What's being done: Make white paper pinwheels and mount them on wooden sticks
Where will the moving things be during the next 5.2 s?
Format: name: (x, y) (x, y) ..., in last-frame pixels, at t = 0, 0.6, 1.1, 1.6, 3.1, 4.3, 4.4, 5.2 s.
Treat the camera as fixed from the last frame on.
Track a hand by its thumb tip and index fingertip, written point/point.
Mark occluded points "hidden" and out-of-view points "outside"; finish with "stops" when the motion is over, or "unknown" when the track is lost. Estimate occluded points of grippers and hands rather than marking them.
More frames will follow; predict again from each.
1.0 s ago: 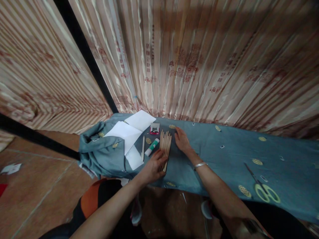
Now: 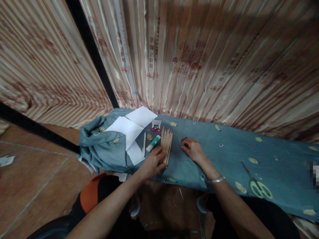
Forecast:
white square paper sheet: (128, 129) (128, 129) (128, 129) (128, 129) (126, 128) (130, 127) (133, 127) (203, 147)
right hand: (182, 147)/(180, 145) (174, 166)/(175, 170) unknown

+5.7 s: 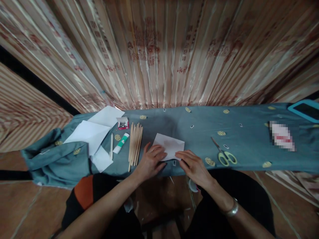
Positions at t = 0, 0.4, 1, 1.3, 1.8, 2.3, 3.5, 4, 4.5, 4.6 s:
white square paper sheet: (169, 146) (166, 146) (167, 149) (172, 155) (170, 154) (170, 154) (170, 153) (170, 153) (173, 155) (173, 155)
left hand: (163, 162)/(167, 156) (163, 161)/(167, 153) (157, 162)/(164, 155) (162, 169)/(169, 159) (172, 184)/(176, 165) (172, 185)/(175, 164) (169, 181)/(175, 163) (160, 177)/(171, 164) (150, 183)/(161, 170) (151, 183)/(162, 170)
right hand: (180, 159)/(173, 157) (177, 145)/(174, 145) (174, 145)/(172, 146) (180, 150)/(179, 152) (179, 150)/(179, 151) (179, 149)/(179, 150) (175, 157)/(177, 144) (179, 157)/(178, 145) (196, 158)/(195, 147) (192, 157)/(191, 146)

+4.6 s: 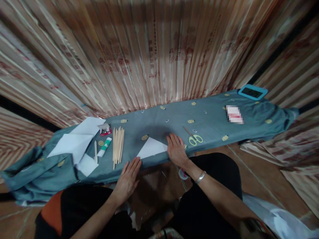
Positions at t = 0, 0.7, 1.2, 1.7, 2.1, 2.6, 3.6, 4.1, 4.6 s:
white square paper sheet: (152, 147) (152, 148) (152, 148) (151, 149) (152, 148) (157, 135) (150, 146) (153, 153) (151, 152)
left hand: (136, 176)/(142, 161) (135, 178)/(142, 162) (138, 179)/(142, 162) (138, 181)/(142, 163) (138, 180)/(141, 162) (143, 173)/(141, 158) (145, 158)/(151, 154) (146, 165)/(152, 162) (141, 161)/(142, 159)
right hand: (168, 146)/(166, 137) (170, 147)/(169, 139) (168, 147)/(165, 142) (163, 148)/(162, 142) (163, 146)/(162, 146) (167, 141)/(166, 141) (164, 152)/(156, 149) (166, 153)/(161, 154) (161, 150)/(164, 153)

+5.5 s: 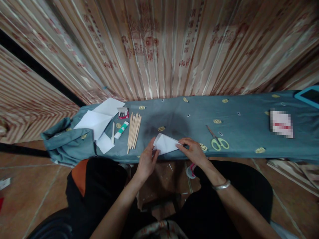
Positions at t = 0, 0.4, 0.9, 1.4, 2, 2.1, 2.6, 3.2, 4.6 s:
left hand: (157, 150)/(155, 138) (156, 147)/(152, 136) (156, 147)/(152, 135) (155, 146)/(151, 135) (156, 146)/(158, 142) (156, 145)/(158, 142) (156, 146)/(159, 146) (156, 146)/(159, 143) (161, 161)/(164, 148)
right hand: (177, 144)/(179, 148) (178, 143)/(180, 146) (177, 140)/(180, 144) (177, 139)/(180, 144) (177, 139)/(180, 144) (177, 140)/(180, 144) (176, 141)/(173, 137) (166, 150)/(161, 143) (176, 154)/(181, 139)

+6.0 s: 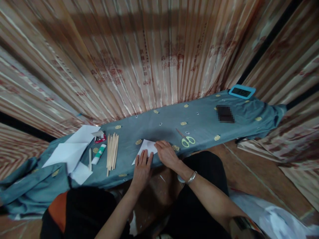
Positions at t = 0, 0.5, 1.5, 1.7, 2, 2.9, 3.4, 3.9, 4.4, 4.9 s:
white square paper sheet: (147, 148) (149, 149) (148, 150) (148, 150) (147, 149) (143, 143) (141, 147) (131, 139) (131, 138) (135, 140)
green-handled scissors: (186, 139) (186, 139) (186, 139) (186, 139) (186, 139) (186, 139) (186, 139) (184, 138) (183, 139) (141, 154)
left hand: (149, 167)/(152, 153) (139, 175)/(143, 160) (132, 182)/(132, 166) (132, 183)/(133, 167) (132, 180)/(132, 166) (137, 152)/(136, 158) (132, 148)/(133, 151) (122, 144)/(124, 145) (121, 143)/(123, 144) (126, 145)/(128, 146)
right hand: (158, 149)/(154, 147) (161, 158)/(154, 152) (157, 147)/(156, 141) (156, 147)/(154, 144) (156, 144)/(154, 144) (154, 144)/(152, 143) (159, 144)/(153, 146) (181, 139)/(184, 136) (185, 143)/(186, 141) (145, 156)/(146, 153)

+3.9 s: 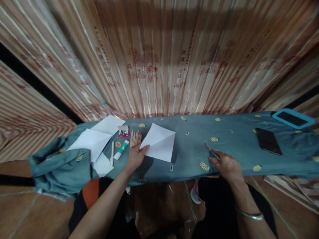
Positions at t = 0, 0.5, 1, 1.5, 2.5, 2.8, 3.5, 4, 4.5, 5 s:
white square paper sheet: (159, 142) (159, 141) (162, 145) (149, 133) (155, 136) (154, 136) (157, 137) (158, 138) (158, 138) (161, 140)
green-handled scissors: (215, 155) (214, 156) (172, 164) (175, 165) stops
left hand: (149, 146)/(150, 146) (148, 144)/(149, 145) (153, 147)/(153, 149) (140, 138)/(141, 137) (145, 141)/(146, 141) (145, 141)/(146, 140) (147, 142)/(147, 142) (148, 143)/(149, 145) (149, 143)/(149, 144) (152, 145)/(152, 148)
right hand: (212, 156)/(214, 153) (216, 162)/(216, 159) (177, 168)/(174, 163) (177, 168)/(170, 164) (173, 170)/(168, 163) (172, 169)/(168, 163) (172, 169)/(168, 164) (172, 169)/(169, 163) (171, 168)/(168, 164) (171, 168)/(170, 166)

